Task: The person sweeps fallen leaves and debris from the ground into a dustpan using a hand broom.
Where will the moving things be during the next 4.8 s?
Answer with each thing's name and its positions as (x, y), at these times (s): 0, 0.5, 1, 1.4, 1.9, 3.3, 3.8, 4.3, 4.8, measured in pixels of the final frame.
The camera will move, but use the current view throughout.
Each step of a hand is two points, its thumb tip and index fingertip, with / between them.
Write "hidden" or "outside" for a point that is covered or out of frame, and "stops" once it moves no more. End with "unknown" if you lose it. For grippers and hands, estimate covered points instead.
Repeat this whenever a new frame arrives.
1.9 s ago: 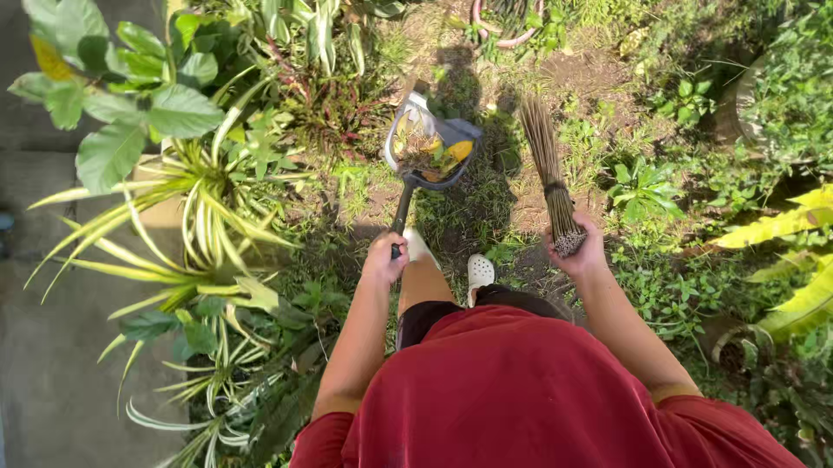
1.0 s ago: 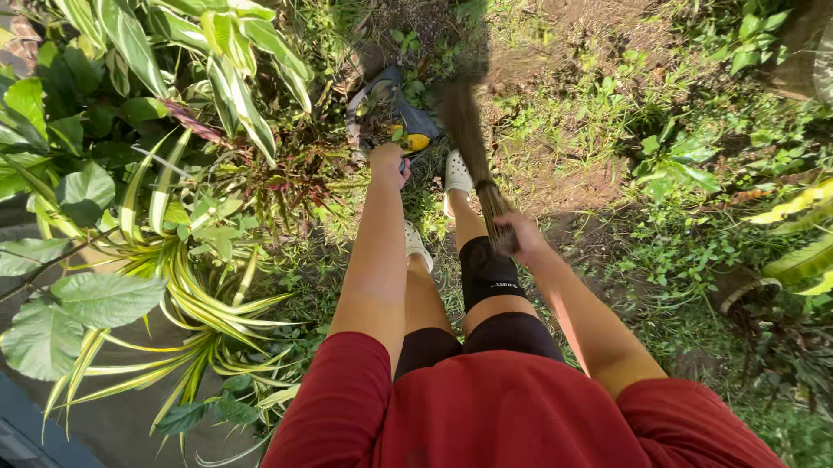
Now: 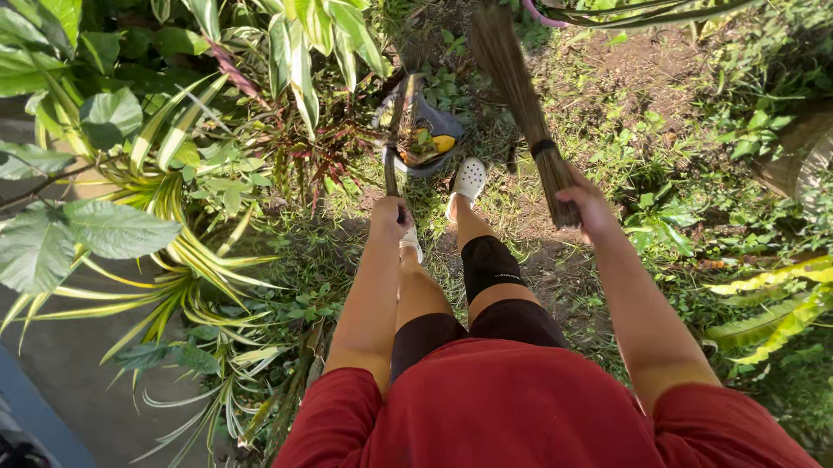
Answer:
gray long-handled dustpan: (416, 130) (404, 151) (393, 154) (394, 153) (398, 150) (396, 149) (398, 149) (391, 149) (387, 152)
brown stick hand broom: (527, 117) (488, 169) (437, 146) (410, 111) (493, 85) (418, 114) (506, 115) (467, 169) (447, 174)
left hand: (402, 201)/(400, 202) (410, 186)/(409, 186) (403, 175)/(401, 177) (407, 176)/(406, 177) (400, 177)/(382, 180) (393, 177)/(395, 179) stops
right hand: (560, 194)/(562, 161) (545, 225)/(535, 200) (480, 205)/(476, 170) (458, 176)/(451, 131) (549, 145)/(550, 114) (468, 178)/(460, 138) (556, 184)/(554, 147) (528, 218)/(518, 186) (508, 208)/(497, 186)

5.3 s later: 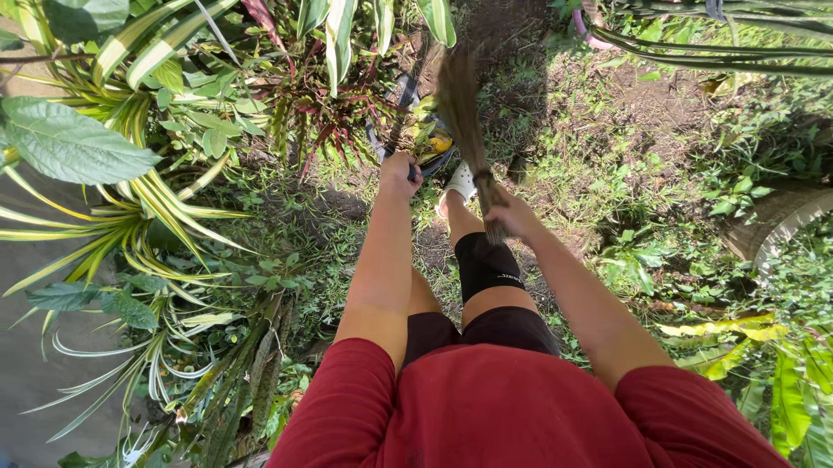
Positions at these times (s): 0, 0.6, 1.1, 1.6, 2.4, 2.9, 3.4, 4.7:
gray long-handled dustpan: (410, 134) (418, 135) (408, 150) (362, 208) (350, 209) (342, 208) (344, 208) (298, 242)
brown stick hand broom: (470, 146) (493, 182) (548, 182) (463, 210) (424, 240) (404, 250) (413, 245) (295, 250)
left hand: (410, 158)/(410, 159) (411, 169)/(406, 166) (371, 230)/(366, 230) (357, 247)/(356, 251) (361, 240)/(363, 242) (360, 240)/(363, 241) (355, 242)/(358, 243) (315, 301)/(317, 303)
right hand: (486, 218)/(492, 180) (501, 244)/(506, 220) (583, 251)/(584, 222) (472, 268)/(477, 242) (479, 287)/(471, 263) (448, 301)/(442, 279) (442, 297)/(438, 272) (353, 278)/(346, 250)

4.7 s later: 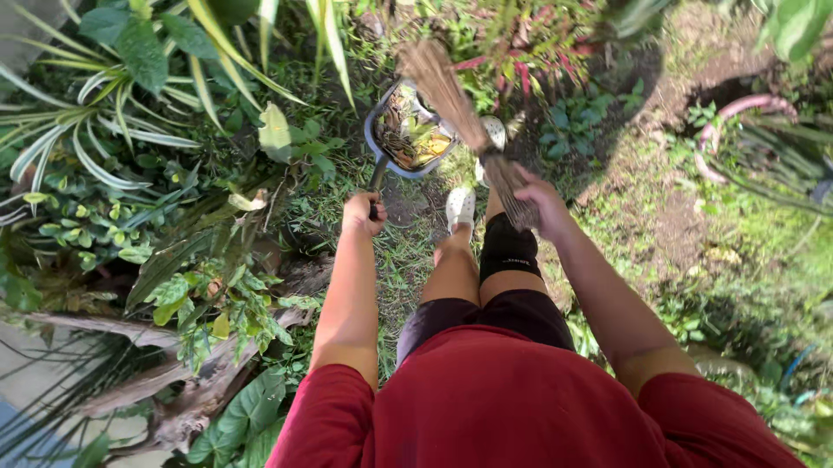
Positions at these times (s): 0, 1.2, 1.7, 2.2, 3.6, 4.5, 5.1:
gray long-handled dustpan: (410, 127) (346, 103) (348, 94) (353, 97) (341, 106) stops
brown stick hand broom: (469, 127) (418, 82) (438, 37) (431, 19) (398, 106) (460, 41) (461, 21)
left hand: (376, 194)/(376, 197) (361, 141)/(365, 143) (365, 141)/(367, 139) (359, 146)/(362, 146) (359, 146)/(364, 146) (365, 150)/(366, 150) (361, 144)/(365, 145)
right hand: (520, 191)/(510, 163) (491, 92)/(480, 91) (475, 82)/(467, 74) (474, 86)/(473, 64) (466, 137)/(460, 128) (478, 99)/(489, 77) (490, 71)/(501, 56)

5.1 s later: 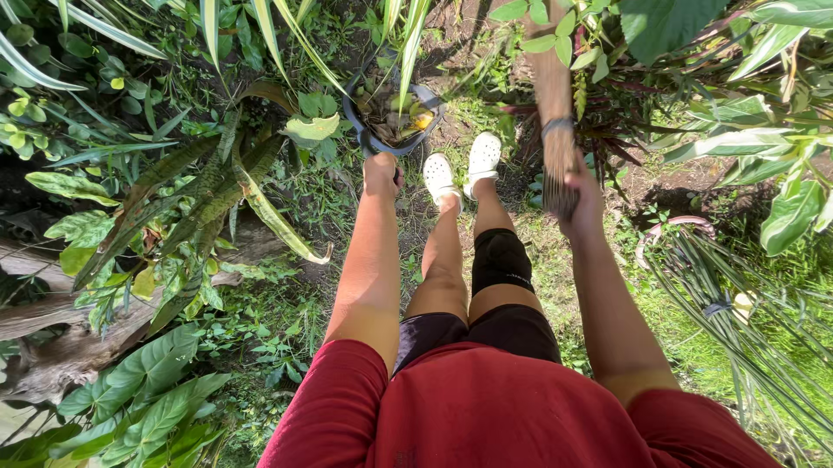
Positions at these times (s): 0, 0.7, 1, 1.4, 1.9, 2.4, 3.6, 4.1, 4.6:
gray long-handled dustpan: (391, 112) (385, 110) (379, 111) (376, 120) (369, 138) (367, 134) (362, 150) (355, 181) (359, 178)
brown stick hand broom: (556, 107) (512, 101) (461, 86) (447, 151) (396, 85) (441, 16) (400, 81) (394, 87) (461, 130)
left hand: (391, 158)/(394, 160) (388, 156)/(389, 157) (387, 155)/(391, 157) (381, 180)/(379, 184) (376, 192)/(378, 194) (378, 178)/(380, 180) (377, 224)/(378, 225) (365, 210)/(371, 206) (366, 213)/(372, 209)
right hand: (569, 175)/(572, 149) (555, 169)/(552, 134) (463, 153)/(469, 128) (538, 213)/(519, 180) (448, 139)/(432, 101) (470, 47)/(463, 4) (476, 113)/(457, 87) (427, 141)/(428, 91) (532, 196)/(531, 157)

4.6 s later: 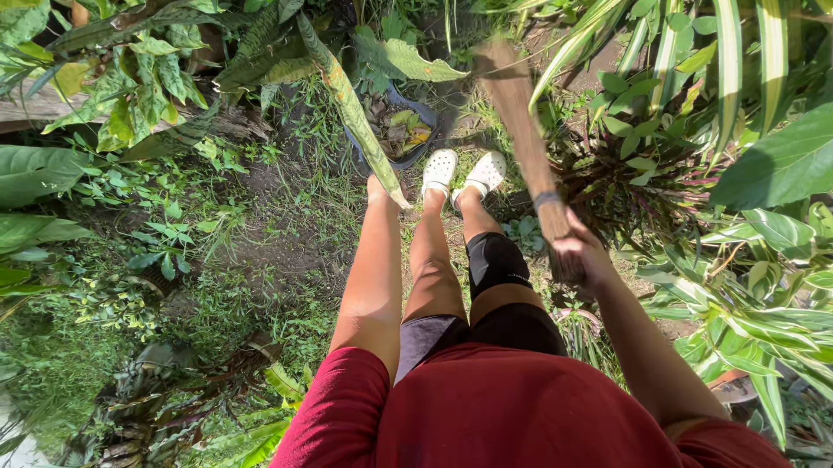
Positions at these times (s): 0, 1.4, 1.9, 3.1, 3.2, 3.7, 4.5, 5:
gray long-handled dustpan: (396, 130) (383, 139) (380, 136) (380, 119) (377, 119) (374, 127) (370, 135) (328, 183)
brown stick hand broom: (531, 156) (527, 150) (502, 143) (499, 119) (491, 52) (479, 144) (505, 143) (393, 182)
left hand: (380, 166)/(389, 166) (388, 174)/(389, 175) (388, 173)/(389, 173) (382, 181)/(376, 179) (381, 178)/(375, 176) (380, 178)/(378, 179) (369, 198)/(368, 196) (324, 241)/(326, 242)
right hand: (558, 248)/(567, 214) (511, 210)/(523, 191) (503, 219)/(521, 186) (565, 174)/(546, 133) (547, 130)/(544, 82) (549, 190)/(530, 155) (571, 193)/(567, 162) (423, 234)/(424, 197)

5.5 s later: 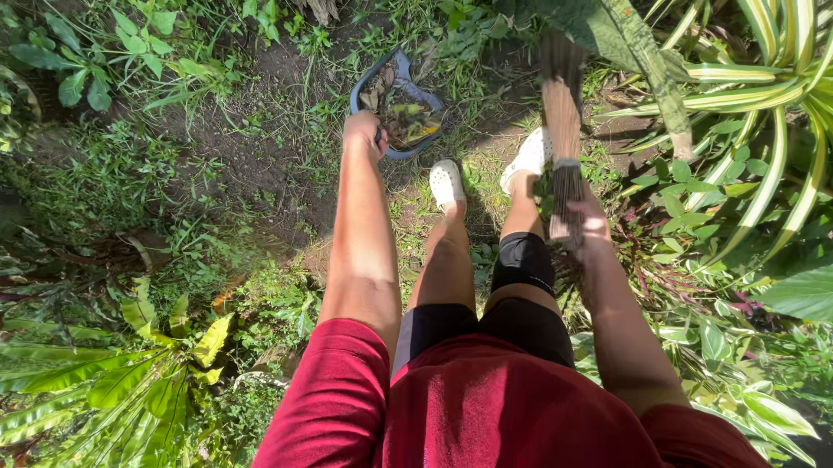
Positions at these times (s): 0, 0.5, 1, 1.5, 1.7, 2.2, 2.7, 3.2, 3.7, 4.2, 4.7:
gray long-handled dustpan: (396, 108) (381, 102) (337, 131) (333, 127) (331, 128) (330, 129) (320, 153) (325, 171) (315, 182) (305, 151) (358, 98)
brown stick hand broom: (564, 140) (466, 181) (425, 143) (500, 144) (400, 211) (438, 172) (486, 174) (403, 152) (414, 209) (512, 208) (581, 207)
left hand: (374, 121)/(376, 123) (377, 132)/(382, 133) (322, 185)/(323, 188) (354, 161)/(355, 164) (351, 162)/(352, 167) (337, 166)/(341, 166) (299, 221)/(301, 221) (307, 224)/(309, 226) (309, 252)/(309, 250) (308, 284)/(306, 272) (246, 204)/(247, 196)
right hand: (574, 194)/(570, 189) (530, 251)/(529, 224) (445, 204)/(451, 169) (497, 200)/(503, 191) (444, 246)/(434, 227) (451, 230)/(453, 215) (503, 237)/(507, 211) (446, 214)/(443, 181) (486, 259)/(474, 229) (562, 262)/(556, 224) (602, 232)/(584, 234)

